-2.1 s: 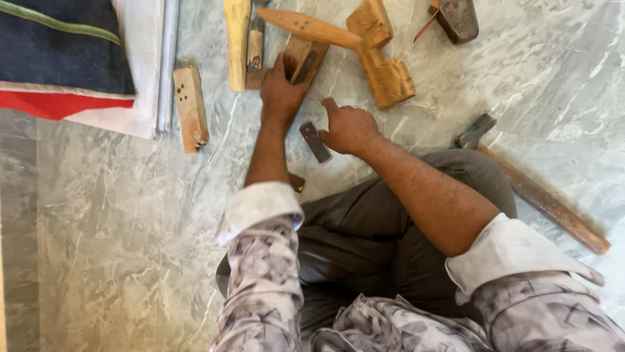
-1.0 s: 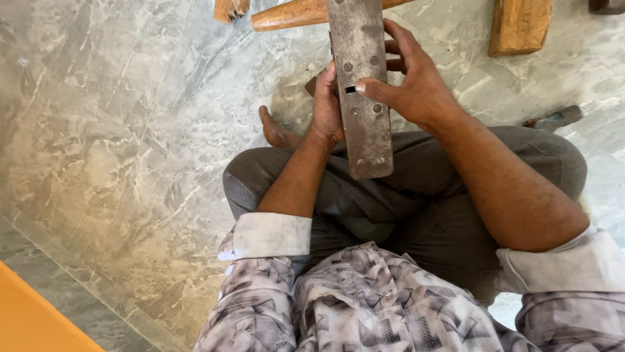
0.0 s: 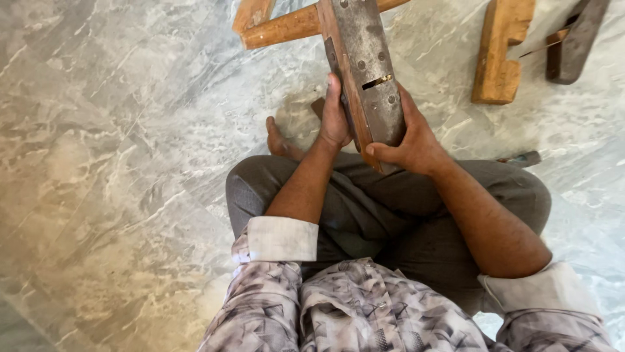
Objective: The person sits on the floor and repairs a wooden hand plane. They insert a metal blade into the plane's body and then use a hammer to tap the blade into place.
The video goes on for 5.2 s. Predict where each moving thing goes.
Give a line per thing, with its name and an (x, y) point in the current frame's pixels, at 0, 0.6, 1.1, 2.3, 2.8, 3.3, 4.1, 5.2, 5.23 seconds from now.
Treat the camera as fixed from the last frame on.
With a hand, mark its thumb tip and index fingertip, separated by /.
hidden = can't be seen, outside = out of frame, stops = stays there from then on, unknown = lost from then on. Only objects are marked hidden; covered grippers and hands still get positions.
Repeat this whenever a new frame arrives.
wooden hand plane with cross handle: (363, 73) (366, 73) (356, 74) (362, 59) (363, 61) (374, 58) (362, 54) (324, 115) (324, 115)
left hand: (328, 77)/(365, 67) (331, 72)/(380, 56) (323, 74)/(371, 58) (351, 78)/(364, 61) (371, 77)/(362, 66) (359, 69)/(344, 51) (370, 88)/(375, 72) (306, 142)/(332, 86) (309, 138)/(334, 85)
right hand: (369, 147)/(392, 74) (366, 149)/(394, 79) (362, 149)/(386, 80) (372, 138)/(404, 71) (370, 141)/(403, 74) (371, 136)/(411, 66) (364, 139)/(399, 74) (402, 140)/(336, 135) (399, 138)/(338, 133)

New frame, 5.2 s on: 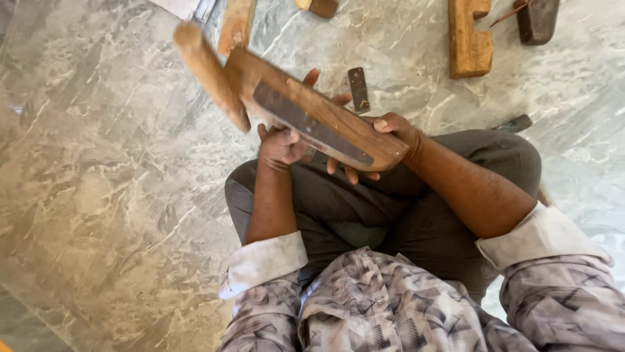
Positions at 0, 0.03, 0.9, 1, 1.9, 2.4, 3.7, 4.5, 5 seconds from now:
wooden hand plane with cross handle: (308, 112) (308, 113) (250, 86) (248, 88) (289, 99) (267, 74) (278, 76) (267, 73) (274, 70)
metal plane blade with bright edge: (358, 90) (358, 90) (381, 89) (387, 89) (325, 41) (359, 90) (308, 87) (308, 81) (315, 77)
dark metal cap iron with hole: (312, 116) (312, 116) (312, 116) (312, 116) (312, 116) (312, 116) (312, 116) (323, 113) (384, 77)
left hand: (294, 140)/(311, 85) (297, 135)/(314, 84) (274, 99)/(272, 105) (269, 93)/(272, 95) (255, 99)/(241, 74) (268, 77)/(270, 67) (280, 79)/(263, 74) (270, 74)/(250, 73) (277, 73)/(256, 70)
right hand: (382, 123)/(324, 131) (380, 121)/(326, 129) (361, 73)/(381, 41) (368, 75)/(389, 41) (345, 57)/(340, 42) (381, 95)/(374, 87) (317, 106)/(314, 86) (327, 124)/(333, 103) (383, 73)/(386, 60)

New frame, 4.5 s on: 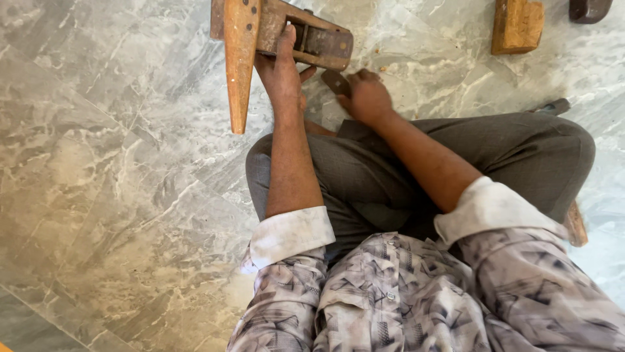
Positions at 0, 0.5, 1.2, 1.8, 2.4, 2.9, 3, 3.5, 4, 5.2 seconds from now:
wooden hand plane with cross handle: (283, 31) (292, 29) (291, 31) (298, 32) (302, 40) (284, 39) (283, 38) (277, 40) (282, 42) (281, 49)
metal plane blade with bright edge: (329, 45) (338, 41) (334, 51) (341, 50) (337, 65) hidden hidden hidden hidden hidden
dark metal cap iron with hole: (338, 83) (412, 46) (425, 48) (425, 51) (384, 51) (335, 67) (328, 66) (319, 65) (325, 68) (323, 74)
left hand: (290, 33)/(261, 31) (298, 32)/(269, 28) (298, 36)/(266, 36) (307, 33)/(285, 30) (309, 43)/(284, 37) (295, 43)/(257, 33) (294, 43)/(254, 31) (290, 48)/(249, 32) (295, 51)/(255, 37) (292, 60)/(253, 42)
right hand: (339, 96)/(348, 73) (408, 43)/(412, 29) (426, 42)/(434, 29) (430, 72)/(434, 57) (393, 77)/(399, 53) (347, 95)/(353, 72) (339, 95)/(346, 70) (325, 91)/(333, 62) (328, 91)/(342, 58) (327, 96)/(346, 69)

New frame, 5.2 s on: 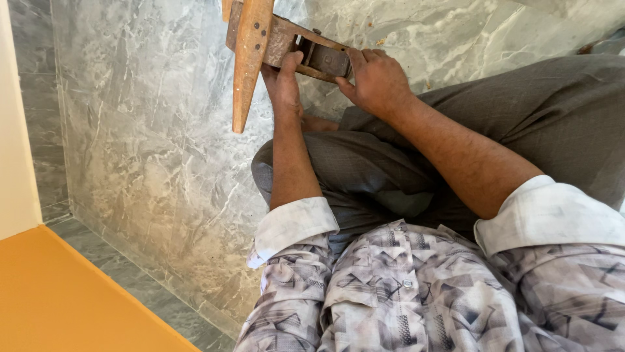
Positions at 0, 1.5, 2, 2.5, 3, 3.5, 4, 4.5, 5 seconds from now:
wooden hand plane with cross handle: (289, 46) (316, 36) (314, 35) (301, 38) (300, 40) (302, 38) (300, 35) (304, 21) (298, 20)
dark metal cap iron with hole: (331, 62) (358, 58) (359, 52) hidden hidden hidden (354, 36) (356, 4) outside
small wooden wedge: hidden hidden outside (345, 56) (337, 55) (335, 51) (331, 37) (333, 14) (331, 8)
left hand: (299, 56)/(266, 47) (330, 52)/(315, 50) (320, 46)/(308, 46) (308, 45)/(288, 40) (308, 47)/(287, 46) (309, 46)/(288, 44) (296, 39)/(276, 41) (289, 30)/(282, 32) (282, 33)/(289, 27)

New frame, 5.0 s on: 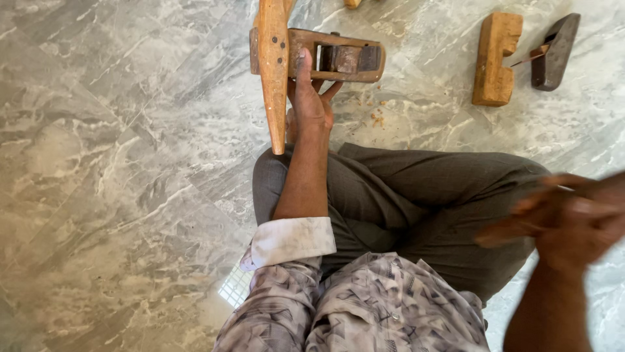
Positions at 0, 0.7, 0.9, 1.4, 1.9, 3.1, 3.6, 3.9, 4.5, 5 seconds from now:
wooden hand plane with cross handle: (315, 55) (321, 52) (325, 50) (334, 52) (323, 49) (308, 54) (303, 52) (307, 51) (308, 49) (299, 51)
dark metal cap iron with hole: (368, 59) (375, 54) (385, 50) (394, 55) (381, 44) (354, 34) (340, 29) (346, 30) (346, 29) (351, 26)
small wooden wedge: (347, 60) (354, 54) (359, 51) (368, 54) (356, 47) (331, 45) (317, 44) (323, 43) (324, 42) (328, 39)
ball-peen hammer with wooden handle: (566, 207) (413, 107) (486, 113) (472, 118) (442, 119) (404, 123) (429, 107) (427, 116) (389, 113) (441, 136)
left hand: (306, 56)/(297, 58) (316, 58)/(314, 50) (316, 62)/(318, 50) (326, 63)/(328, 50) (311, 66)/(313, 49) (281, 72)/(290, 59) (270, 76)/(284, 58) (273, 78)/(287, 61) (271, 78)/(285, 59) (289, 70)/(287, 57)
right hand: (575, 210)/(574, 199) (409, 146)/(433, 109) (448, 159)/(487, 129) (441, 171)/(482, 144) (424, 166)/(456, 130) (400, 156)/(420, 122) (418, 140)/(450, 104) (408, 150)/(412, 127) (398, 146)/(411, 112) (428, 163)/(438, 134)

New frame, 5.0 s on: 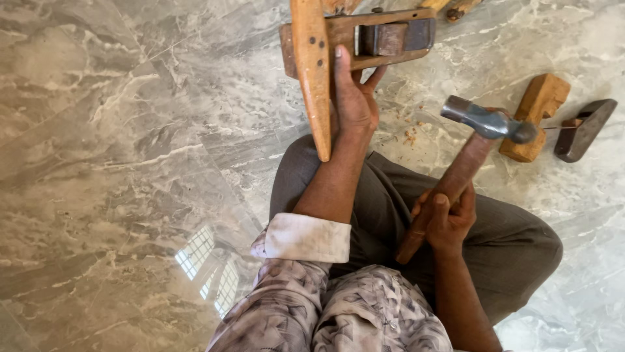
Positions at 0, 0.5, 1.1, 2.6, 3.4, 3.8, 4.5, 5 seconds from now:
wooden hand plane with cross handle: (356, 41) (373, 41) (379, 47) (363, 41) (380, 45) (392, 53) (404, 71) (401, 69)
dark metal cap iron with hole: (418, 34) (442, 44) (438, 52) (422, 37) (435, 44) (442, 50) (442, 77) (443, 77)
small wooden wedge: (391, 39) (412, 45) (409, 51) (392, 40) (406, 47) (412, 54) (416, 74) (415, 74)
ball-peen hammer with wooden handle: (463, 171) (475, 173) (470, 165) (426, 153) (499, 178) (520, 182) (511, 155) (580, 169)
left hand: (343, 57)/(338, 42) (357, 61)/(351, 40) (341, 67)/(356, 40) (332, 65)/(337, 44) (348, 62)/(344, 47) (364, 58)/(358, 53) (379, 68)/(384, 71) (378, 71)/(382, 68)
right hand: (442, 193)/(460, 169) (451, 196)/(477, 170) (442, 185)/(496, 163) (414, 175)/(446, 145) (455, 191)/(516, 180) (484, 173)/(495, 172) (502, 141)/(508, 129) (544, 175)/(580, 153)

